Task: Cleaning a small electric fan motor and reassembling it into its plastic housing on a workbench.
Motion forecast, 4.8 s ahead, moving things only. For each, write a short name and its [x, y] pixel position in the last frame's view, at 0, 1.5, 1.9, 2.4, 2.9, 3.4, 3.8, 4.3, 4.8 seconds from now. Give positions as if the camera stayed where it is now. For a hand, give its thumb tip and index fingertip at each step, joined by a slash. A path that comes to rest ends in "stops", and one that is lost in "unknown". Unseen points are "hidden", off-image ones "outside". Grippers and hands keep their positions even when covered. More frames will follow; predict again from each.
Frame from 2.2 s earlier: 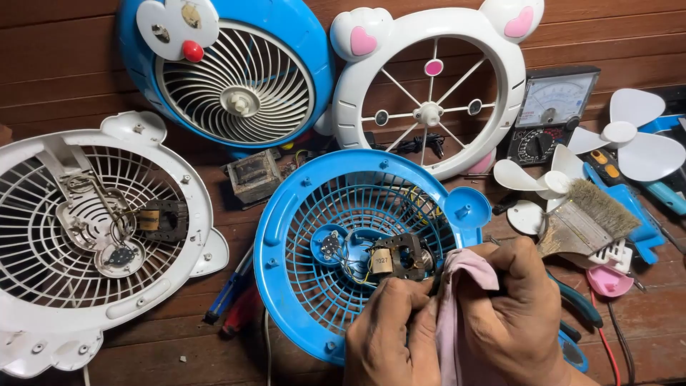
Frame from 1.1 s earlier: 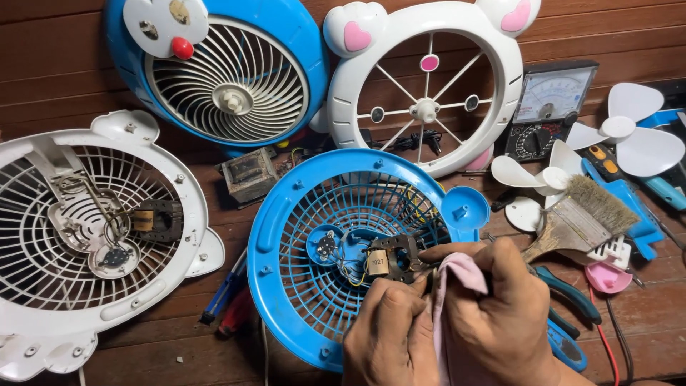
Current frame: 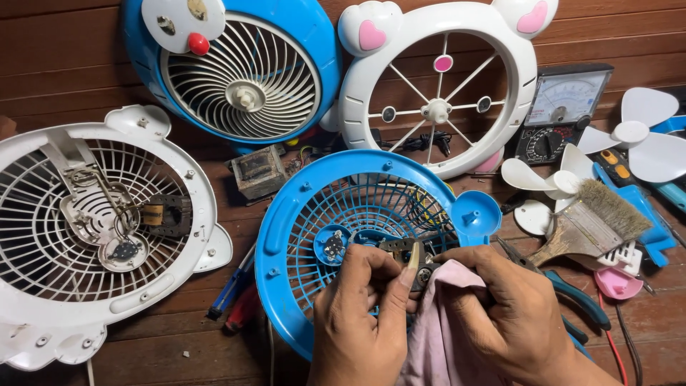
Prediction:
black motor bearing bracket: [422, 277] [404, 276] [409, 279] [416, 300] hidden hidden hidden [404, 268] hidden
left hand: [408, 269]/[395, 276] [395, 253]/[418, 250] [403, 257]/[431, 266] [418, 269]/[428, 289] [423, 271]/[422, 296] [438, 282]/[430, 298] [426, 279]/[422, 301] [389, 258]/[398, 278] [423, 280]/[425, 285]
right hand: [457, 286]/[446, 266] [464, 292]/[446, 271] [466, 281]/[447, 269] [443, 301]/[434, 267] [446, 289]/[435, 272] [443, 275]/[446, 269] [446, 286]/[439, 266] [463, 269]/[453, 258] [449, 280]/[446, 267]

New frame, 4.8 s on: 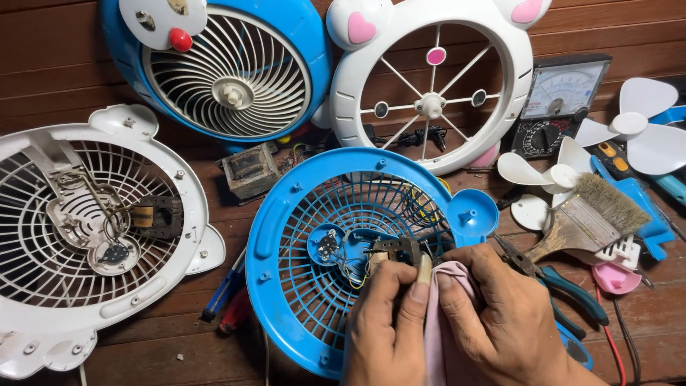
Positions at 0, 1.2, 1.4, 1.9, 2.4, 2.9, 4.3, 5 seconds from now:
pink cloth: [442, 327] [439, 340] [443, 345] [460, 322] [440, 354] [431, 340] [428, 351] [438, 340]
black motor bearing bracket: hidden hidden hidden [449, 295] [441, 294] [397, 277] [414, 287] [404, 265]
left hand: [421, 281]/[423, 285] [432, 289]/[433, 288] [439, 292]/[438, 294] [476, 347]/[446, 258] [464, 316]/[458, 300] [370, 255]/[377, 266] [397, 263]/[403, 284] [369, 253]/[388, 259]
right hand: [448, 280]/[445, 267] [445, 290]/[438, 267] [449, 288]/[452, 289] [475, 265]/[470, 285] [459, 291]/[457, 290] [441, 304]/[438, 283] [440, 292]/[435, 288] [462, 274]/[463, 282]

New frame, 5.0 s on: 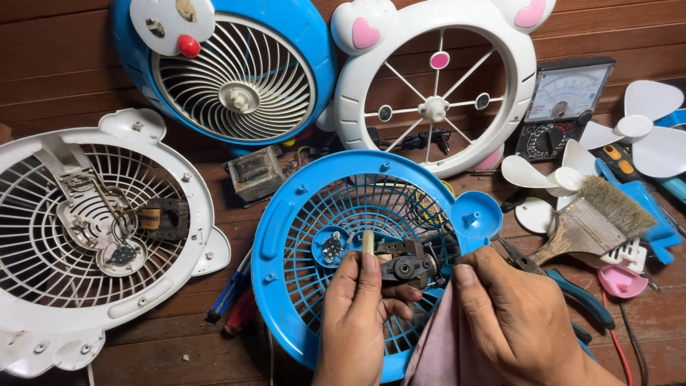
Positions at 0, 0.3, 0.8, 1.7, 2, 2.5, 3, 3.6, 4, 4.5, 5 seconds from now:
black motor bearing bracket: [407, 268] [409, 267] hidden hidden hidden [429, 268] [415, 265] [381, 242] [357, 225] [390, 263] [397, 260]
fan motor stator with coil: [397, 250] [397, 250] [397, 250] [397, 250] [397, 250] [397, 250] [397, 250] [397, 250] [397, 250] [397, 250] [416, 265]
left hand: [372, 255]/[391, 262] [375, 257]/[392, 265] [420, 277]/[426, 298] [426, 280]/[420, 300] [433, 281]/[428, 302] [398, 261]/[407, 273] [383, 258]/[397, 269] [415, 273]/[414, 298] [325, 221]/[340, 228] [387, 259]/[397, 256] [386, 242]/[391, 223]
right hand: [466, 277]/[467, 285] [482, 305]/[472, 306] [450, 299]/[460, 282] [446, 302]/[436, 278] [449, 296]/[445, 281] [469, 282]/[461, 274] [435, 304]/[447, 295] [444, 295]/[463, 290] outside outside/[514, 379] [455, 291]/[455, 249]

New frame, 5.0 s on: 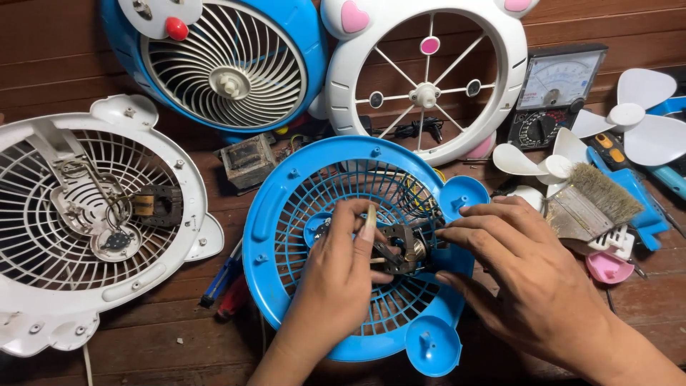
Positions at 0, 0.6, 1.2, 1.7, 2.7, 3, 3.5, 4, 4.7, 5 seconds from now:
black motor bearing bracket: [384, 247] [385, 238] [383, 244] [382, 250] hidden hidden hidden [341, 259] [330, 267] [334, 267]
fan motor stator with coil: [397, 249] [391, 249] [394, 249] [400, 245] [406, 253] [407, 252] [392, 250] [352, 249] [341, 254] [345, 253]
metal rotor with shaft: [418, 249] [418, 249] [418, 249] [418, 249] hidden hidden hidden [389, 240] [372, 248] [374, 251]
left hand: [373, 228]/[379, 211] [381, 225]/[389, 217] [386, 214]/[395, 222] [429, 263]/[406, 230] [403, 281]/[401, 228] [397, 277]/[399, 240] [401, 279]/[398, 222] [372, 280]/[361, 212] [356, 287]/[358, 225] [357, 286]/[359, 225]
right hand: [439, 277]/[440, 235] [411, 273]/[416, 224] [427, 247]/[432, 212] [444, 232]/[451, 198] [432, 278]/[414, 217] [423, 235]/[418, 226] [436, 241]/[415, 235] [395, 266]/[407, 240] [370, 267]/[394, 254] [371, 269]/[390, 253]

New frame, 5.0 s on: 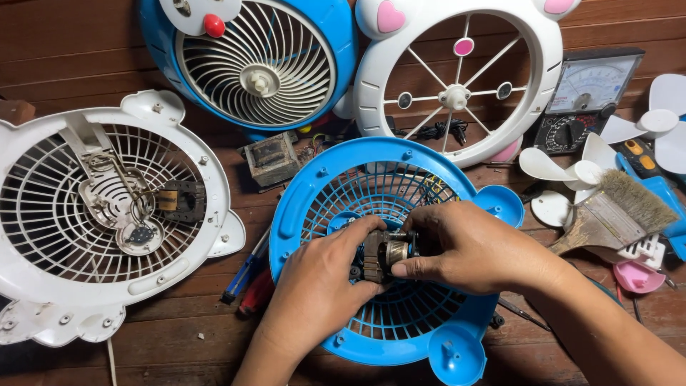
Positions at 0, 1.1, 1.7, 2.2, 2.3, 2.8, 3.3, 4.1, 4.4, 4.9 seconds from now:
black motor bearing bracket: [357, 268] [361, 269] [364, 267] [368, 260] [369, 260] [365, 260] [372, 260] [368, 260] [376, 260] [375, 262]
fan motor stator with coil: [374, 255] [378, 256] [382, 255] [385, 248] [386, 247] [384, 245] [389, 245] stops
left hand: [381, 288]/[383, 226] [384, 286]/[386, 223] [390, 287]/[384, 221] [407, 279]/[380, 216] [411, 280]/[380, 219] [407, 291]/[384, 219] [403, 287]/[381, 216] [402, 286]/[372, 217] [388, 279]/[378, 218] [393, 278]/[380, 216]
right hand: [394, 272]/[413, 256] [386, 273]/[402, 235] [402, 231]/[409, 235] [400, 240]/[399, 233] [403, 253]/[393, 228] [415, 272]/[385, 223] [410, 274]/[393, 217] [413, 276]/[402, 238] [388, 286]/[399, 237] [386, 284]/[404, 241]

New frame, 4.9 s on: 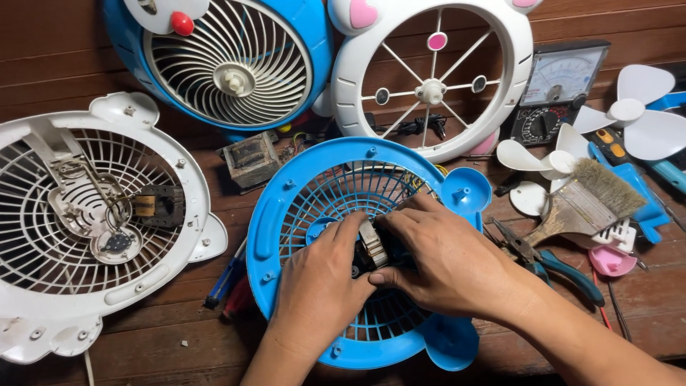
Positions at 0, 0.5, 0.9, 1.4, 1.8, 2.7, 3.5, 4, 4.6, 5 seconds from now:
black motor bearing bracket: [481, 311] [481, 311] [481, 311] [481, 311] [486, 315] [526, 255] [430, 244] [395, 264] [395, 258] [395, 258]
left hand: [377, 276]/[362, 215] [366, 272]/[363, 211] [385, 271]/[365, 213] [395, 273]/[363, 219] [397, 273]/[364, 219] [397, 278]/[368, 219] [391, 282]/[372, 220] [374, 281]/[371, 219] [381, 283]/[362, 208] [344, 254]/[348, 229]
right hand: [370, 282]/[386, 239] [367, 272]/[393, 236] [374, 277]/[380, 217] [550, 237]/[555, 220] [472, 307]/[483, 296] [525, 272]/[520, 236] [441, 254]/[431, 227] [401, 282]/[392, 255] [405, 272]/[394, 246] [405, 273]/[395, 245]

